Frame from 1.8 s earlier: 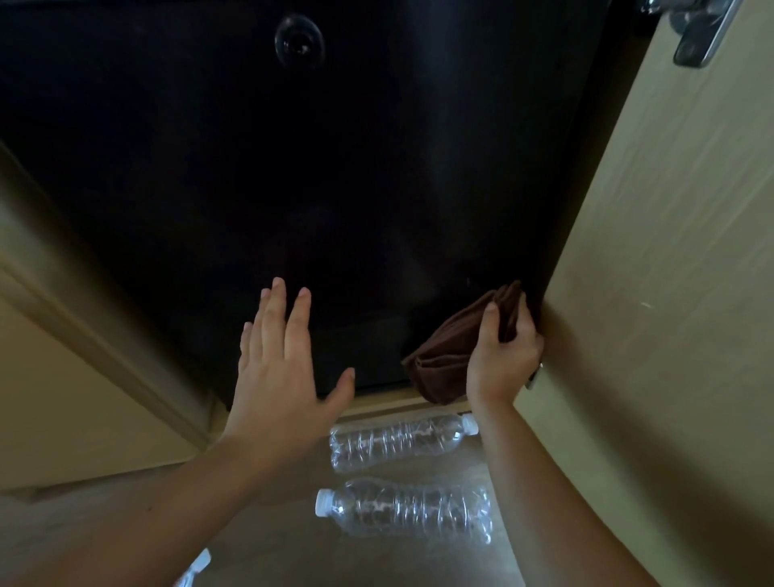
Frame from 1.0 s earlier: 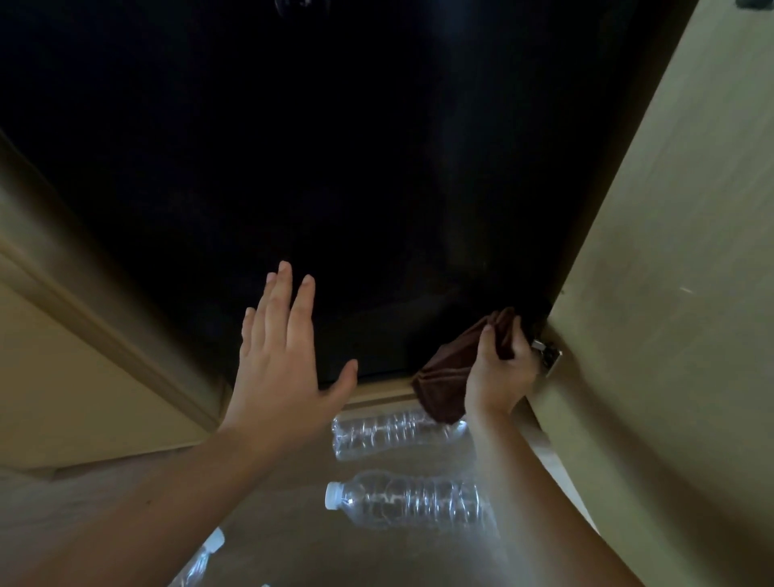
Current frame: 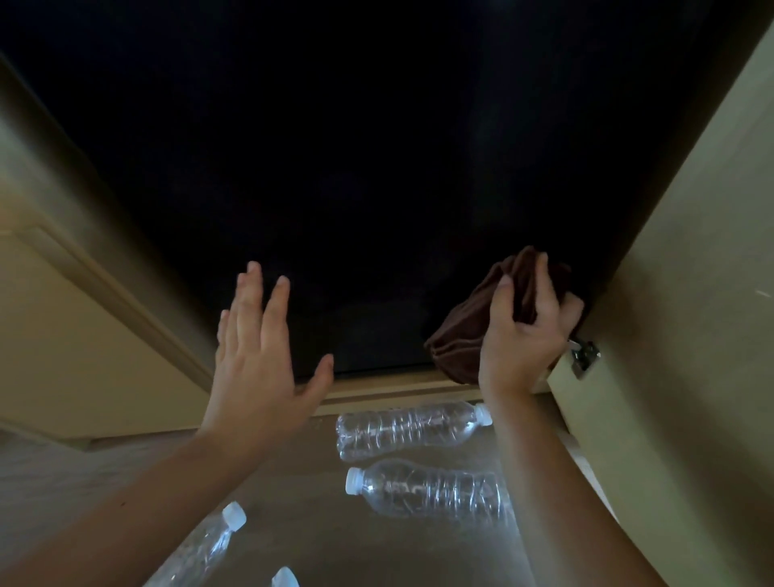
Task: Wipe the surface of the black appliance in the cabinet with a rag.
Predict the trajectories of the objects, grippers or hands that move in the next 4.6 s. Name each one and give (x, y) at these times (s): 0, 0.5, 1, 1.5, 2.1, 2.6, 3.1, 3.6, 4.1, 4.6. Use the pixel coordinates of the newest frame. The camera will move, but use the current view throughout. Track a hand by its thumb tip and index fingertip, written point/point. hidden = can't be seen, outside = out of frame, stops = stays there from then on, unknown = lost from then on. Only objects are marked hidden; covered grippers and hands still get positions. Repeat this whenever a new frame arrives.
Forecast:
brown rag: (478, 321) (496, 308) (483, 335) (500, 328) (490, 327) (494, 328) (442, 320) (480, 313) (483, 362) (471, 384)
left hand: (327, 355)/(283, 275) (273, 340)/(187, 265) (301, 332)/(200, 260) (295, 339)/(200, 261) (297, 340)/(201, 260) (293, 340)/(200, 261) (292, 343)/(202, 262) (291, 343)/(200, 262) (287, 347)/(199, 262) (295, 349)/(203, 263)
right hand: (502, 281)/(538, 259) (528, 261)/(575, 237) (509, 289)/(542, 264) (533, 280)/(572, 260) (524, 280)/(560, 260) (515, 283)/(548, 255) (441, 293)/(464, 262) (473, 301)/(500, 283) (502, 327)/(530, 311) (494, 351)/(515, 343)

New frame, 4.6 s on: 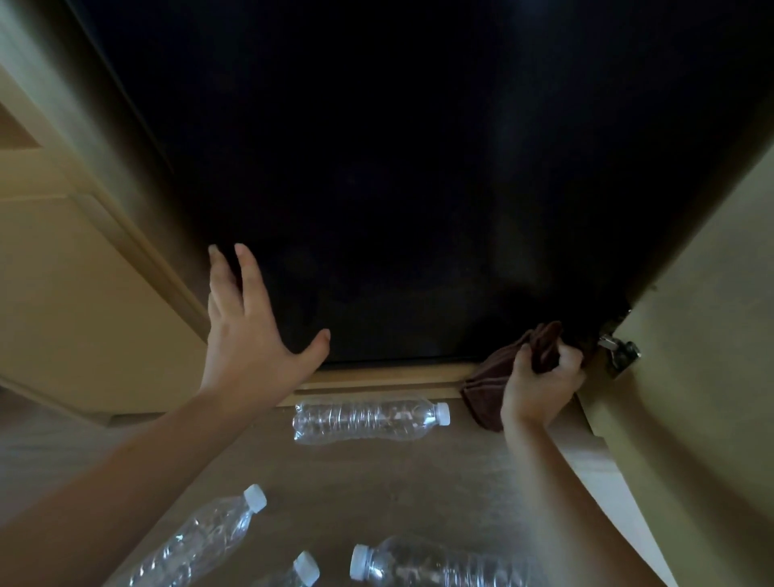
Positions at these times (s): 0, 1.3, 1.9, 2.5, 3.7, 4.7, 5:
brown rag: (498, 378) (438, 333) (438, 352) (388, 329) (293, 369) (269, 409) (294, 434)
left hand: (330, 331)/(243, 239) (310, 338)/(241, 241) (308, 342)/(243, 242) (278, 354)/(221, 246) (200, 396)/(171, 298) (182, 400)/(158, 307) (191, 408)/(171, 315)
right hand: (524, 346)/(546, 338) (446, 308)/(464, 283) (457, 315)/(488, 296) (393, 307)/(408, 275) (289, 350)/(290, 321) (260, 369)/(261, 345) (286, 385)/(287, 362)

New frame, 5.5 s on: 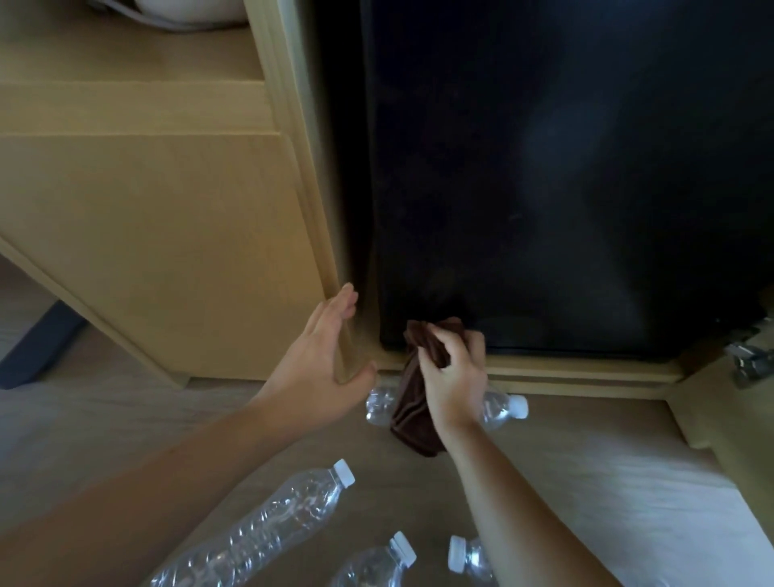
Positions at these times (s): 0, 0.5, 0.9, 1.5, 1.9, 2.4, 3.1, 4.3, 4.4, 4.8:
brown rag: (415, 393) (435, 341) (438, 346) (450, 359) (548, 389) (480, 404) (535, 404) (598, 398) (603, 398) (478, 402)
left hand: (376, 362)/(353, 278) (388, 338)/(355, 257) (386, 341)/(353, 256) (428, 332)/(377, 241) (437, 333)/(381, 241) (427, 336)/(380, 242) (429, 336)/(381, 242) (425, 341)/(379, 244) (429, 342)/(383, 244) (437, 341)/(383, 246)
right hand: (421, 349)/(430, 329) (441, 315)/(454, 297) (445, 310)/(457, 288) (442, 337)/(451, 319) (564, 345)/(576, 328) (491, 360)/(501, 344) (568, 357)/(584, 348) (661, 360)/(675, 357) (668, 359)/(680, 355) (514, 359)/(533, 349)

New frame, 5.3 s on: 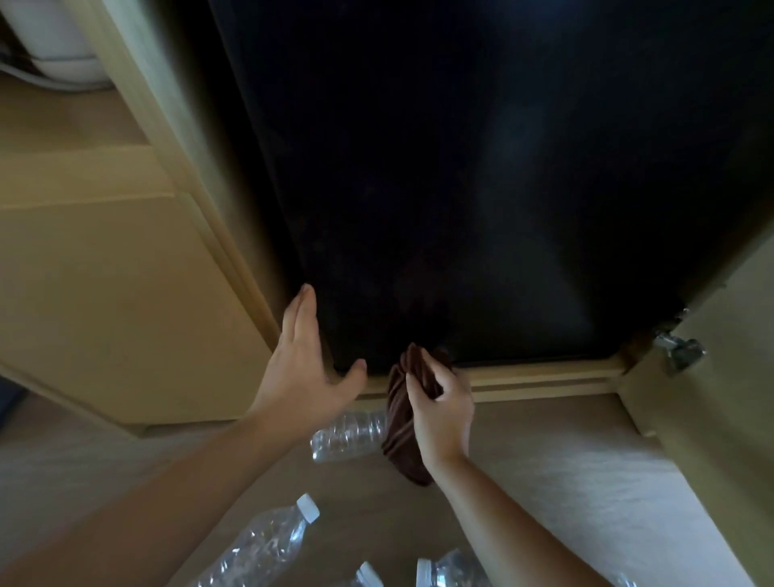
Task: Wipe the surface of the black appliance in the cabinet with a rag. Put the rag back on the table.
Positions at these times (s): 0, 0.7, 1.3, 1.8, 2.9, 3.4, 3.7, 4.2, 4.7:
brown rag: (405, 414) (428, 264) (557, 264) (474, 297) (291, 364) hidden hidden hidden hidden
left hand: (366, 355)/(306, 275) (357, 270)/(267, 189) (354, 301)/(282, 221) (369, 298)/(281, 220) (23, 313)/(66, 280) unknown
right hand: (410, 370)/(418, 344) (420, 256)/(430, 217) (563, 207)/(590, 174) (473, 255)/(488, 216) (278, 277)/(270, 194) unknown

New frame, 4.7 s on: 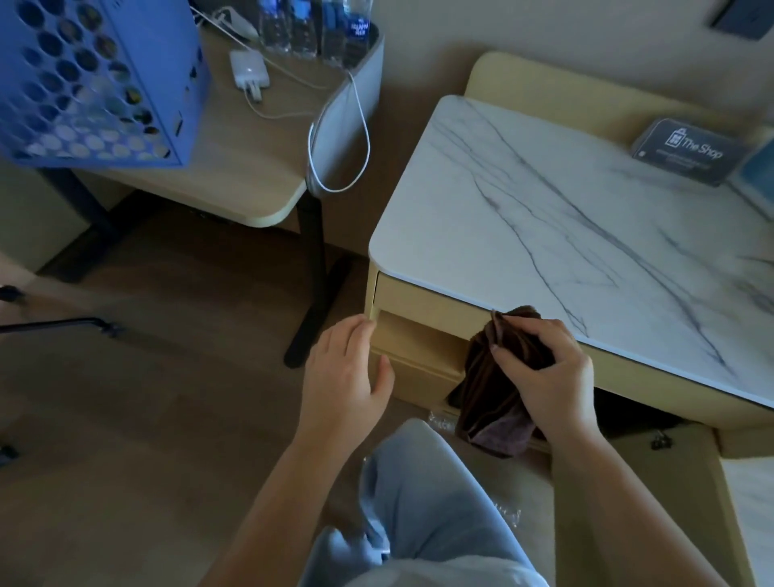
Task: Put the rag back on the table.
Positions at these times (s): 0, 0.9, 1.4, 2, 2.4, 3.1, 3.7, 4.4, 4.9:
brown rag: (498, 385) (540, 158) (469, 178) (474, 169) (474, 178) (500, 132) (506, 108) stops
left hand: (381, 360)/(373, 327) (455, 151)/(456, 134) (424, 168)/(427, 147) (450, 181)/(460, 157) (445, 198)/(462, 175) (477, 142)/(488, 125) (487, 114)/(496, 97) (471, 143)/(473, 126) (418, 187)/(423, 167)
right hand: (489, 348)/(502, 321) (518, 145)/(518, 117) (437, 175)/(428, 166) (478, 193)/(488, 165) (486, 206)/(489, 183) (510, 151)/(514, 133) (513, 127)/(518, 109) (502, 148)/(512, 135) (465, 207)/(477, 194)

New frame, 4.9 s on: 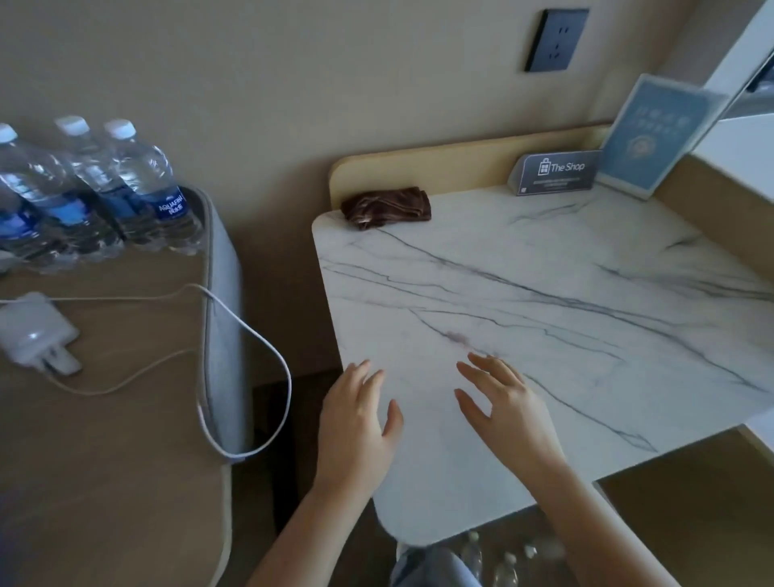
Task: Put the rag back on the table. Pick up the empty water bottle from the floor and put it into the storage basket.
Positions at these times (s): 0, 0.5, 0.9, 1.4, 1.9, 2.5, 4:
empty clear plastic bottle: (472, 557) (472, 557) (472, 557) (472, 557) (472, 557) (472, 557) (477, 586)
empty clear plastic bottle: (505, 573) (505, 573) (505, 573) (505, 573) (505, 573) (505, 573) outside
left hand: (393, 405)/(381, 374) outside/(406, 550) outside outside outside outside outside
right hand: (459, 395)/(461, 368) outside/(547, 571) outside outside outside outside outside

